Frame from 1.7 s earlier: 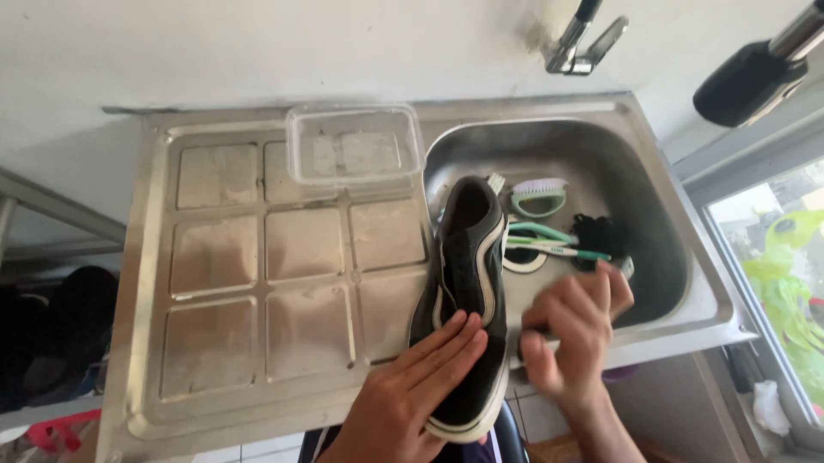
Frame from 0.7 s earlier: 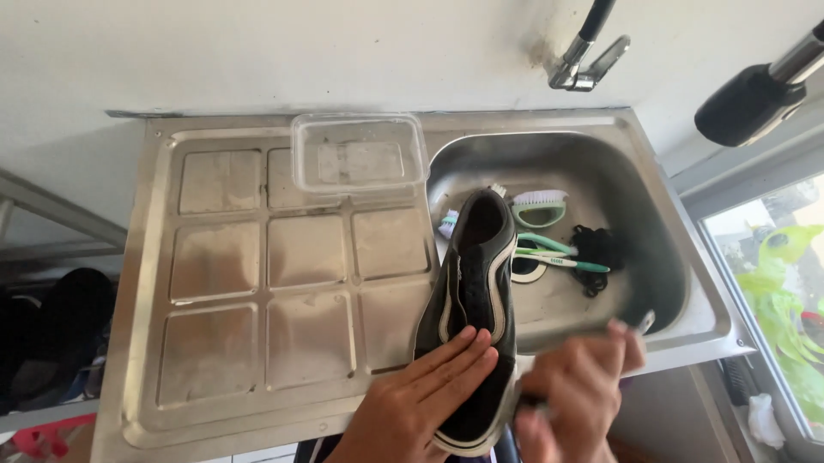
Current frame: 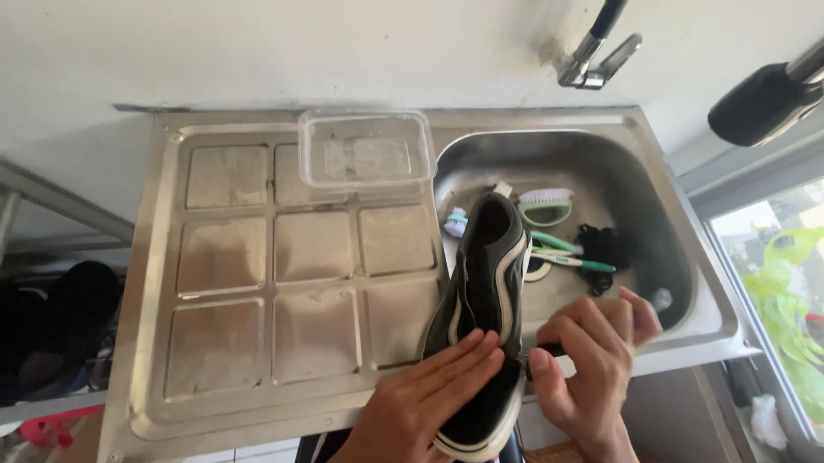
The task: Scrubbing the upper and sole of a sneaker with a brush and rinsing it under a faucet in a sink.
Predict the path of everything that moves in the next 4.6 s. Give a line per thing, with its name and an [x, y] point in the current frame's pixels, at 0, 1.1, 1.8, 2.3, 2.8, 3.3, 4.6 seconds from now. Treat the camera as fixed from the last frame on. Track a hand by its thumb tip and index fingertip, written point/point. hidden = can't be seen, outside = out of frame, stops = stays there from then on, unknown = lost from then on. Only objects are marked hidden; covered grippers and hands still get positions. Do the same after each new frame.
black sneaker with white stripe: [482, 322] [489, 325] [488, 319] [490, 320] [488, 317] [486, 316] [545, 289]
black-handled scrub brush: [592, 332] [608, 440] [595, 414] [603, 414] [609, 386] [602, 361] [657, 241]
left hand: [498, 444]/[499, 355] [457, 409]/[515, 370] [455, 406]/[514, 366] [472, 412]/[514, 362] [474, 411]/[510, 359] [496, 431]/[504, 355] [536, 298]/[542, 232]
right hand: [537, 345]/[542, 358] [518, 449]/[538, 433] [532, 448]/[535, 418] [529, 454]/[537, 424] [545, 448]/[544, 421] [552, 411]/[547, 393] [600, 267]/[636, 267]

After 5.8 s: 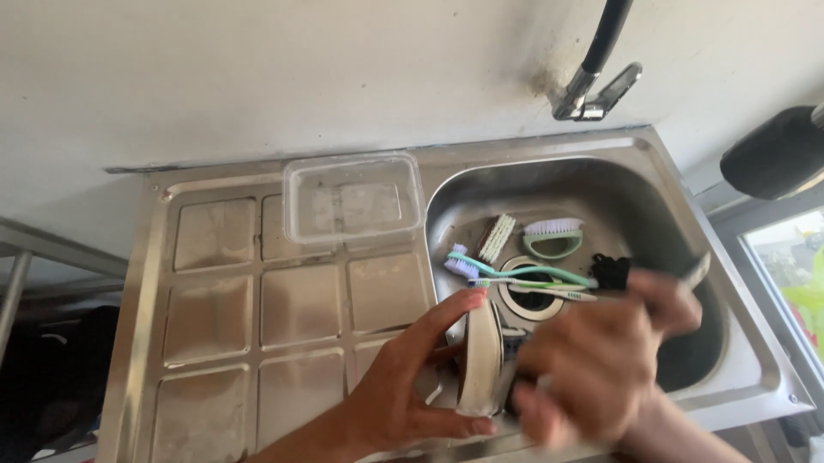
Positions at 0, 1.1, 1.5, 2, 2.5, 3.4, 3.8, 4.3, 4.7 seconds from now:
black sneaker with white stripe: [482, 360] [490, 372] [491, 384] [499, 397] [501, 400] [515, 420] [507, 415] [502, 411] [500, 379]
black-handled scrub brush: [608, 334] [601, 339] [600, 369] [598, 328] [611, 329] [568, 310] [569, 299] [626, 437] [635, 379]
left hand: [487, 436]/[481, 305] [486, 457]/[494, 319] [489, 461]/[496, 322] outside/[516, 344] outside/[526, 346] outside/[523, 339] outside/[521, 327] outside/[539, 360] [507, 456]/[522, 313]
right hand: [531, 399]/[531, 368] [532, 406]/[539, 390] [532, 405]/[529, 394] [543, 374]/[550, 384] [550, 395]/[567, 401] [551, 315]/[562, 345] [546, 303]/[557, 337] outside [557, 421]/[574, 426]

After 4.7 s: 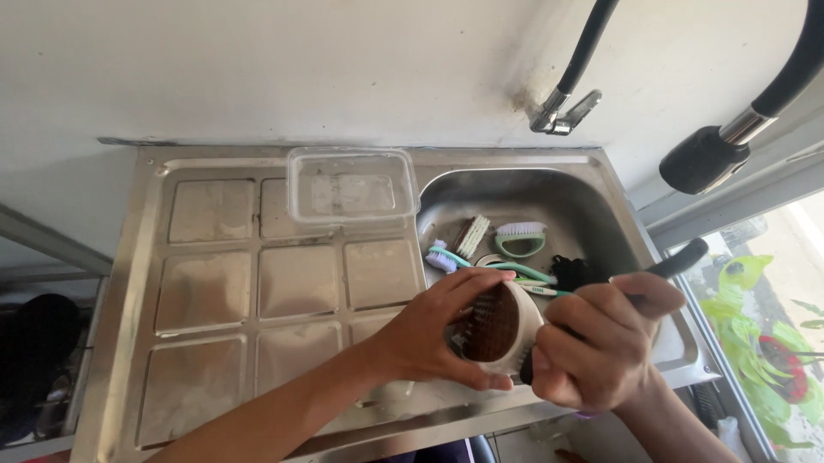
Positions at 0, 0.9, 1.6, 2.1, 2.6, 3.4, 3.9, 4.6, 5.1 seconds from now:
black sneaker with white stripe: [497, 329] [600, 270] [580, 257] [593, 266] [586, 256] [566, 237] [553, 259] [533, 252] [549, 233]
black-handled scrub brush: [610, 309] [627, 158] [619, 254] [632, 252] [622, 261] [627, 254] [604, 256] [621, 251] [620, 243]
left hand: [505, 388]/[514, 276] [647, 266]/[627, 210] [601, 166]/[621, 178] [624, 195]/[628, 174] [615, 216]/[577, 173] [575, 190]/[523, 197] [545, 186]/[565, 218] [492, 196]/[505, 233] [473, 189]/[482, 215]
right hand: [554, 342]/[562, 355] [621, 119]/[590, 162] [622, 209]/[615, 189] [641, 208]/[628, 212] [635, 199]/[617, 199] [623, 207]/[615, 211] [612, 195]/[581, 210] [639, 196]/[601, 192] [651, 188]/[609, 201]

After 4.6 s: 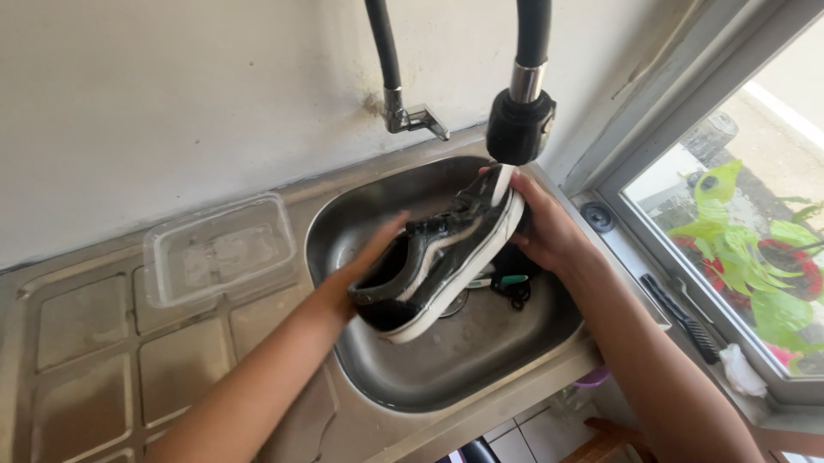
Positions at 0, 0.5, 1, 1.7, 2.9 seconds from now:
black sneaker with white stripe: [438, 257] [433, 239] [422, 223] [395, 231] [401, 245]
black-handled scrub brush: [519, 231] [511, 226] [508, 236] [511, 270] [508, 277]
left hand: [380, 212]/[416, 241] [323, 225]/[369, 238] [323, 239]/[348, 239] [329, 230]/[338, 236] [342, 233]/[338, 219]
right hand: [513, 171]/[483, 176] [517, 160]/[489, 184] [506, 175]/[493, 193] [456, 221]/[464, 249] [449, 257]/[455, 263]

